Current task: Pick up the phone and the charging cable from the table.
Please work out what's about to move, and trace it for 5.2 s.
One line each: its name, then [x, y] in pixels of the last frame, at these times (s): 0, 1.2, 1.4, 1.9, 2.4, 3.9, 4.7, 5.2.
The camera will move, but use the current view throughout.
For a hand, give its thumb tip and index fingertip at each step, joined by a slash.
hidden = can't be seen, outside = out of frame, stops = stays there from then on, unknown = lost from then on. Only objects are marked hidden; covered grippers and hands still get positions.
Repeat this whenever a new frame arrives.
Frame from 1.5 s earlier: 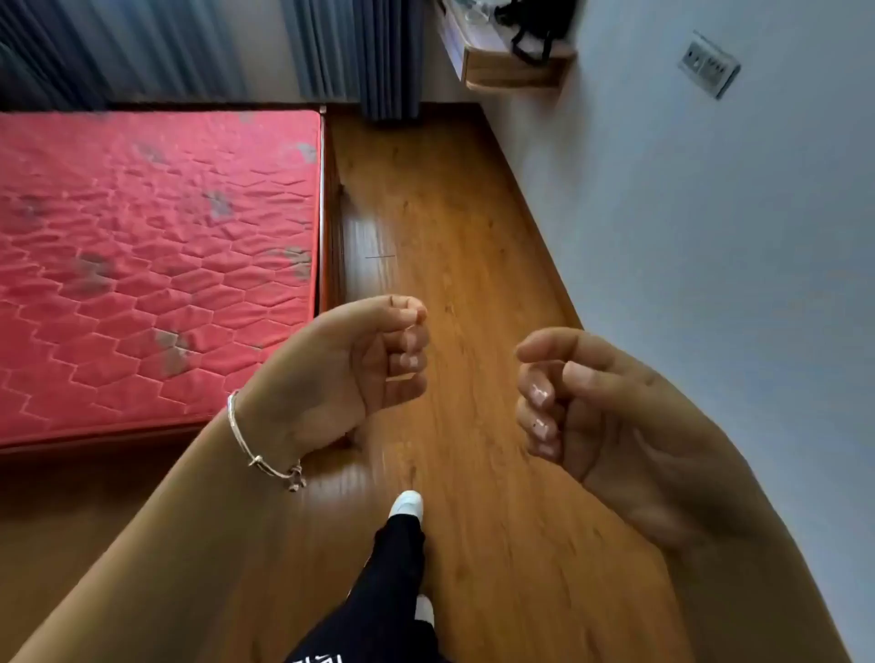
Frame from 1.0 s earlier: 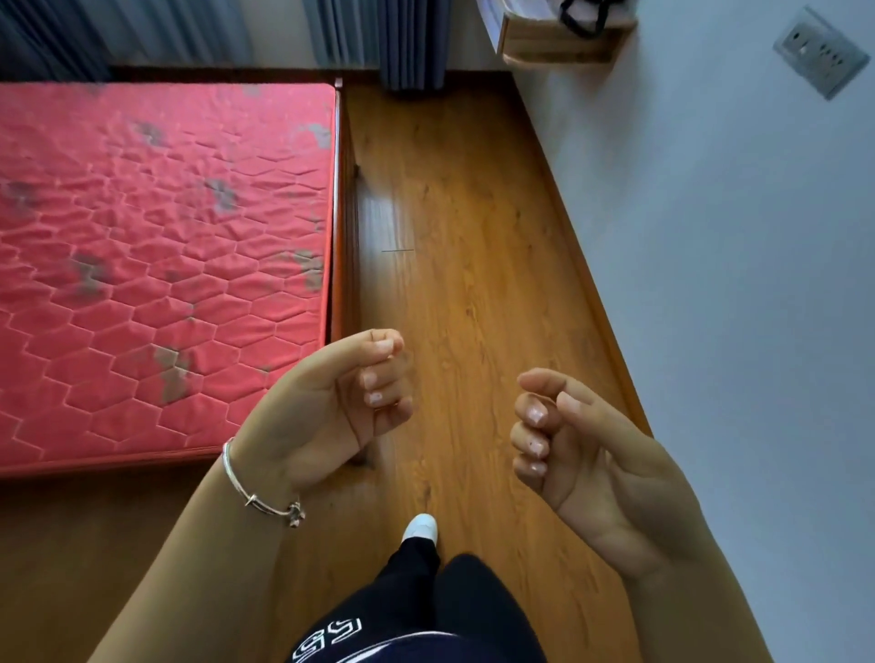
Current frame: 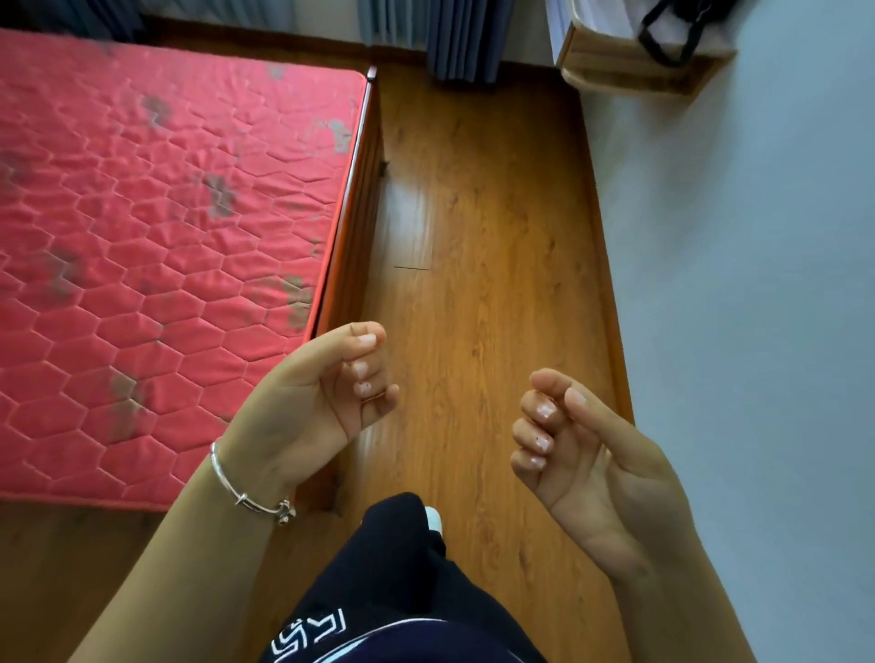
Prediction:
left hand: [376, 339]/[379, 338] outside outside outside outside outside outside outside
right hand: [568, 397]/[530, 384] outside outside outside outside outside outside outside

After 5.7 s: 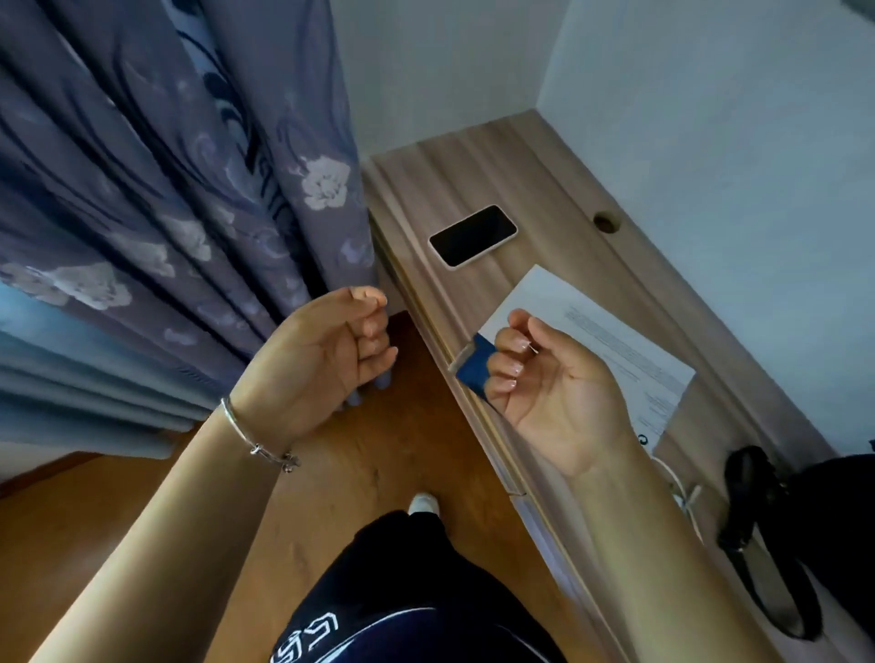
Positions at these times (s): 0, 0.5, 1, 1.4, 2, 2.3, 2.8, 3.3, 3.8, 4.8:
smartphone in a white case: [473, 236] [473, 236] [473, 236] [473, 236] [473, 236] [471, 239] [484, 248] [543, 271] [582, 367] [612, 463]
left hand: [382, 299]/[378, 307] [486, 199]/[492, 198] [504, 150]/[507, 143] [495, 167]/[497, 164] [464, 208]/[464, 208] [451, 224]/[456, 228] [462, 240]/[474, 233] [524, 257]/[536, 250] [570, 345]/[578, 342] [605, 444]/[615, 440]
right hand: [523, 321]/[512, 321] [606, 262]/[599, 256] [586, 183]/[582, 175] [580, 200]/[575, 189] [513, 237]/[505, 232] [509, 240]/[501, 236] [513, 247]/[509, 239] [574, 293]/[567, 290] [623, 416]/[618, 404] [712, 571]/[710, 568]

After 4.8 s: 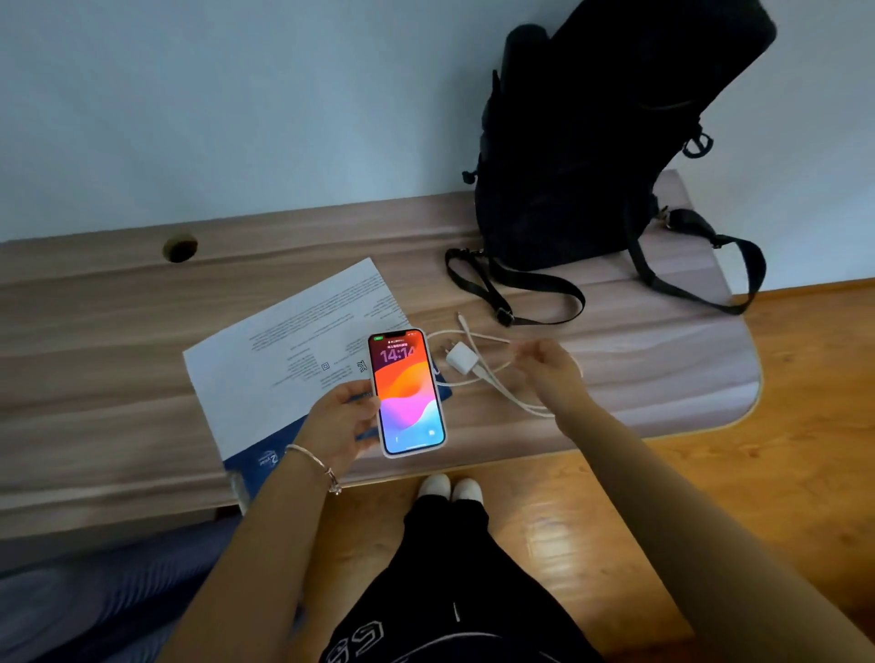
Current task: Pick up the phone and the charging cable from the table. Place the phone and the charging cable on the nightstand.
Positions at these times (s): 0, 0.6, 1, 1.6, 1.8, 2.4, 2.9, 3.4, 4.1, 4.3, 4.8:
smartphone in a white case: [406, 391] [401, 372] [401, 370] [402, 371] [399, 372] [384, 368] [382, 364] [396, 348] [677, 409] [812, 452] outside
white charging cable with plug: [495, 373] [495, 373] [497, 371] [495, 378] [493, 376] [490, 387] [501, 387] [515, 398] [732, 517] [851, 600] outside
left hand: [384, 393]/[387, 379] [381, 381]/[381, 371] [378, 382]/[381, 372] [374, 390]/[379, 374] [372, 390]/[377, 374] [352, 383]/[355, 368] [353, 379]/[357, 364] [368, 361]/[377, 343] [592, 388]/[612, 373] [693, 412]/[719, 399] outside
right hand: [516, 356]/[515, 351] [489, 383]/[493, 345] [490, 372]/[495, 358] [493, 370]/[501, 362] [495, 372]/[500, 362] [491, 375]/[476, 364] [488, 340]/[471, 353] [508, 351]/[486, 340] [784, 480]/[763, 430] outside outside

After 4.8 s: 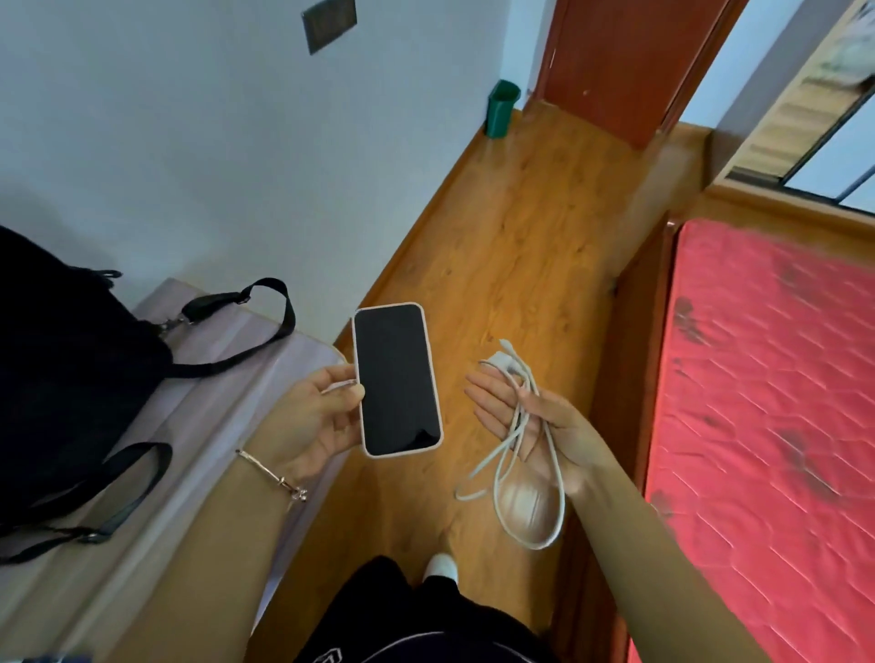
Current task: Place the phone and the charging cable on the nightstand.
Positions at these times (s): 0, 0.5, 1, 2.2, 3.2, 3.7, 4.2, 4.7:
smartphone in a white case: [396, 380] [518, 313] [616, 211] [643, 129] [636, 53] [656, 19] [654, 11] outside
white charging cable with plug: [518, 437] [614, 397] [689, 275] [726, 159] [698, 60] [711, 33] [705, 27] outside
left hand: [363, 390]/[373, 371] [494, 305]/[498, 297] [596, 206]/[601, 201] [631, 122]/[626, 125] [624, 47]/[625, 50] [645, 12]/[645, 15] [643, 2]/[645, 6] outside
right hand: [509, 388]/[477, 370] [621, 346]/[589, 333] [701, 236]/[672, 234] [730, 134]/[705, 132] [701, 52]/[692, 38] [718, 16]/[703, 15] [711, 13]/[698, 10] outside

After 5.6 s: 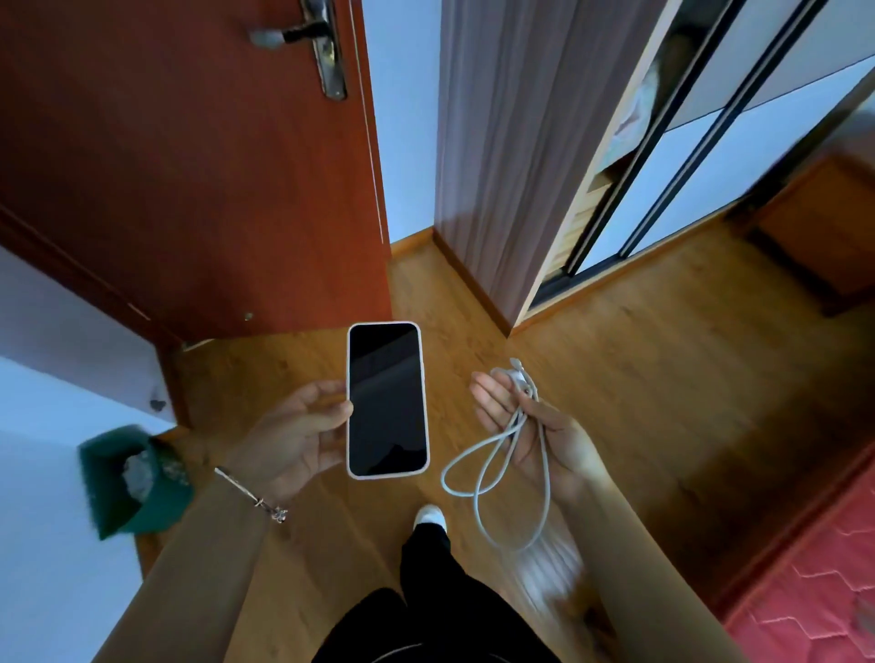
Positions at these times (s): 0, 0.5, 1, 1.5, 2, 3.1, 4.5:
smartphone in a white case: [387, 399] [471, 339] [542, 289] [592, 290] [705, 289] [784, 204] outside
white charging cable with plug: [509, 446] [574, 382] [579, 391] [613, 389] [739, 365] [848, 263] outside
right hand: [512, 393]/[483, 376] [593, 346]/[578, 321] [616, 367]/[613, 335] [657, 366]/[655, 347] [784, 338]/[767, 323] outside/[867, 235] outside

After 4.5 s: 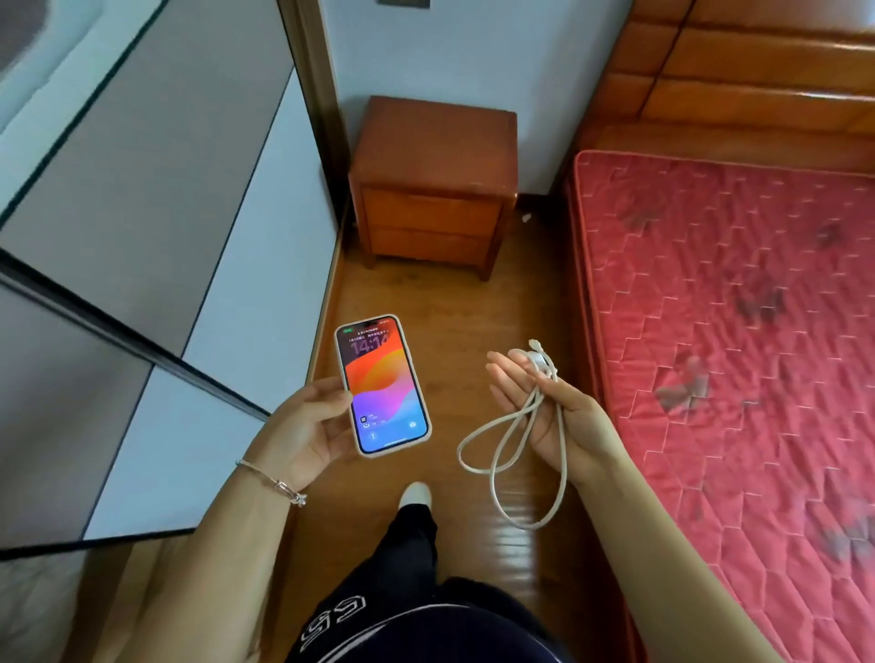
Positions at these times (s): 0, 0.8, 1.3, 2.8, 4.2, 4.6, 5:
smartphone in a white case: [383, 385] [405, 245] [416, 204] [403, 52] [413, 50] [413, 112] [421, 139]
white charging cable with plug: [522, 427] [514, 265] [512, 225] [475, 80] [462, 64] [456, 111] [460, 134]
left hand: [351, 391]/[359, 377] [380, 246]/[383, 241] [394, 207]/[398, 199] [385, 53]/[388, 45] [400, 49]/[402, 47] [402, 111]/[404, 108] [411, 140]/[413, 135]
right hand: [528, 375]/[502, 356] [518, 220]/[495, 217] [511, 191]/[490, 187] [474, 52]/[461, 60] [462, 52]/[453, 52] [452, 103]/[446, 102] [458, 131]/[450, 126]

